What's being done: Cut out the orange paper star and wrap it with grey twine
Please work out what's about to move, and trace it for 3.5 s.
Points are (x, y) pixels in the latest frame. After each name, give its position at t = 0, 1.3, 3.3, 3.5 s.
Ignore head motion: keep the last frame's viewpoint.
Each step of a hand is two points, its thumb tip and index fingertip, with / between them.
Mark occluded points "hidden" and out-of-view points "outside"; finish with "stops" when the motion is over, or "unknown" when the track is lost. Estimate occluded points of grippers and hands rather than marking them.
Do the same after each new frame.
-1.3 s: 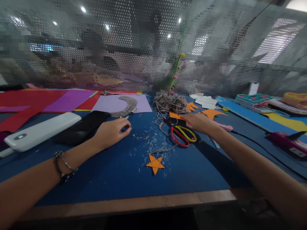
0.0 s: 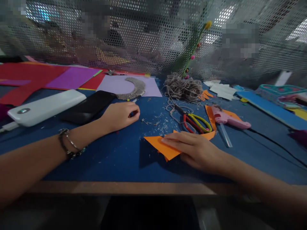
large orange paper offcut: (168, 146) (174, 131) outside hidden
right hand: (180, 148)/(161, 144) (180, 135)/(166, 138) outside unknown

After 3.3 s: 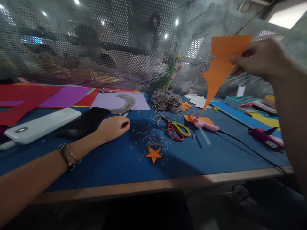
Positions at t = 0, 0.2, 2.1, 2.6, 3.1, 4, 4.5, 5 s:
orange paper star: (154, 154) (154, 154) (154, 154) (154, 154) (154, 153) (154, 152) (150, 146) (146, 139)
large orange paper offcut: (223, 63) hidden (192, 113) stops
pink glue gun: (202, 124) (202, 124) hidden (230, 84) (178, 121) (185, 116) (193, 113) (199, 107)
left hand: (129, 125)/(127, 129) (129, 125)/(127, 129) (140, 172)/(148, 167) (150, 177)/(156, 174) (158, 166)/(156, 157) (151, 157)/(151, 159) (151, 146)/(146, 153) (145, 143)/(144, 145)

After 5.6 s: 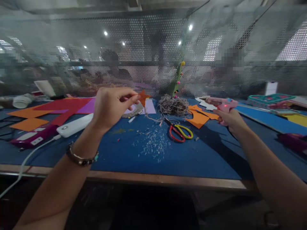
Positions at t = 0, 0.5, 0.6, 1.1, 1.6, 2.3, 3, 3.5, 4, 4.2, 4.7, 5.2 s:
orange paper star: (143, 98) (133, 92) (134, 92) (134, 92) (141, 119) (140, 125) (143, 127) (143, 127) (144, 130) (146, 133) (154, 138) (141, 145)
pink glue gun: (224, 105) (215, 121) (215, 122) (217, 124) stops
grey twine strand: (153, 118) (149, 114) (150, 115) (156, 107) (162, 113) (165, 114) (169, 116) (154, 124) (158, 126) (158, 128) (161, 135) (149, 133)
left hand: (137, 96)/(137, 101) (129, 95)/(129, 95) (132, 97)/(129, 95) (133, 93)/(125, 97) (134, 119)/(137, 123) (130, 124)/(135, 127) (134, 127)/(137, 130) (137, 130)/(136, 132) (138, 132)/(137, 135) (138, 132)/(139, 137) (141, 129)/(147, 128) (145, 132)/(143, 136)
right hand: (213, 109)/(213, 112) (201, 117)/(210, 120) (184, 116)/(183, 113) (166, 113)/(165, 117) (178, 110)/(178, 116) (186, 106)/(187, 109) (190, 106)/(193, 111) (160, 128)/(157, 120) (161, 127)/(162, 131) (160, 127)/(161, 130) (157, 133)/(156, 134) (147, 129)/(149, 131)

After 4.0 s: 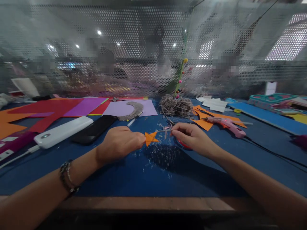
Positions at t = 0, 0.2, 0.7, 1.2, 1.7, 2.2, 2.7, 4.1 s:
orange paper star: (151, 138) (153, 142) (163, 148) (146, 160) (149, 156) (149, 154) hidden (137, 145)
grey twine strand: (164, 130) (164, 133) (167, 143) (151, 143) (154, 141) (155, 139) (154, 136) (170, 127)
left hand: (143, 142)/(142, 145) (142, 141)/(144, 146) (147, 137)/(153, 135) (152, 141)/(148, 146) (154, 142)/(152, 144) (150, 143)/(148, 145) (150, 137)/(152, 137) (142, 138)/(146, 142)
right hand: (171, 133)/(171, 138) (170, 133)/(170, 136) (167, 142)/(165, 143) (154, 137)/(156, 139) (155, 141)/(158, 143) (158, 135)/(163, 144) (160, 135)/(164, 139) (181, 108)/(189, 120)

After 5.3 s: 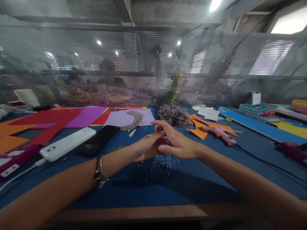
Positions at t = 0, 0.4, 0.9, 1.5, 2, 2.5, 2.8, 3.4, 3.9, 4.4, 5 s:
red and yellow scissors: (183, 147) (183, 147) (183, 147) (183, 147) (183, 147) (183, 147) (183, 147) (182, 145) (188, 143) (212, 128) (175, 134)
grey twine strand: (164, 137) (160, 130) (152, 128) (149, 126) (165, 127) (162, 116) (154, 127) (153, 137) (154, 137) (152, 142) (147, 143)
left hand: (169, 130)/(168, 138) (152, 126)/(152, 134) (133, 119)/(131, 120) (115, 124)/(113, 129) (168, 129)/(170, 128) (131, 119)/(130, 128) (132, 98)/(132, 107) (139, 105)/(142, 105) (139, 113)/(147, 104) (137, 109)/(144, 97) (146, 118)/(159, 107)
right hand: (159, 149)/(151, 125) (165, 140)/(161, 124) (169, 133)/(170, 142) (180, 126)/(180, 131) (165, 126)/(165, 130) (185, 116)/(187, 121) (169, 132)/(168, 134) (185, 147)/(189, 149) (193, 146)/(195, 148) (205, 128)/(214, 138) (175, 134)/(179, 148)

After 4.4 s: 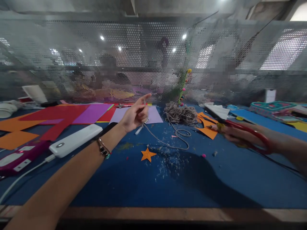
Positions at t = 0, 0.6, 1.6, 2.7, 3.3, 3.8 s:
red and yellow scissors: (233, 130) (193, 135) hidden (192, 139) (192, 142) hidden
grey twine strand: (161, 141) (158, 143) (155, 144) (160, 147) (166, 145) (168, 146)
left hand: (145, 107)/(153, 94) (156, 116)/(170, 105) (159, 122)/(176, 110) (160, 125)/(179, 111) (167, 134)/(185, 121) (164, 136)/(178, 119)
right hand: (221, 128)/(230, 139) (190, 135)/(192, 149) unknown

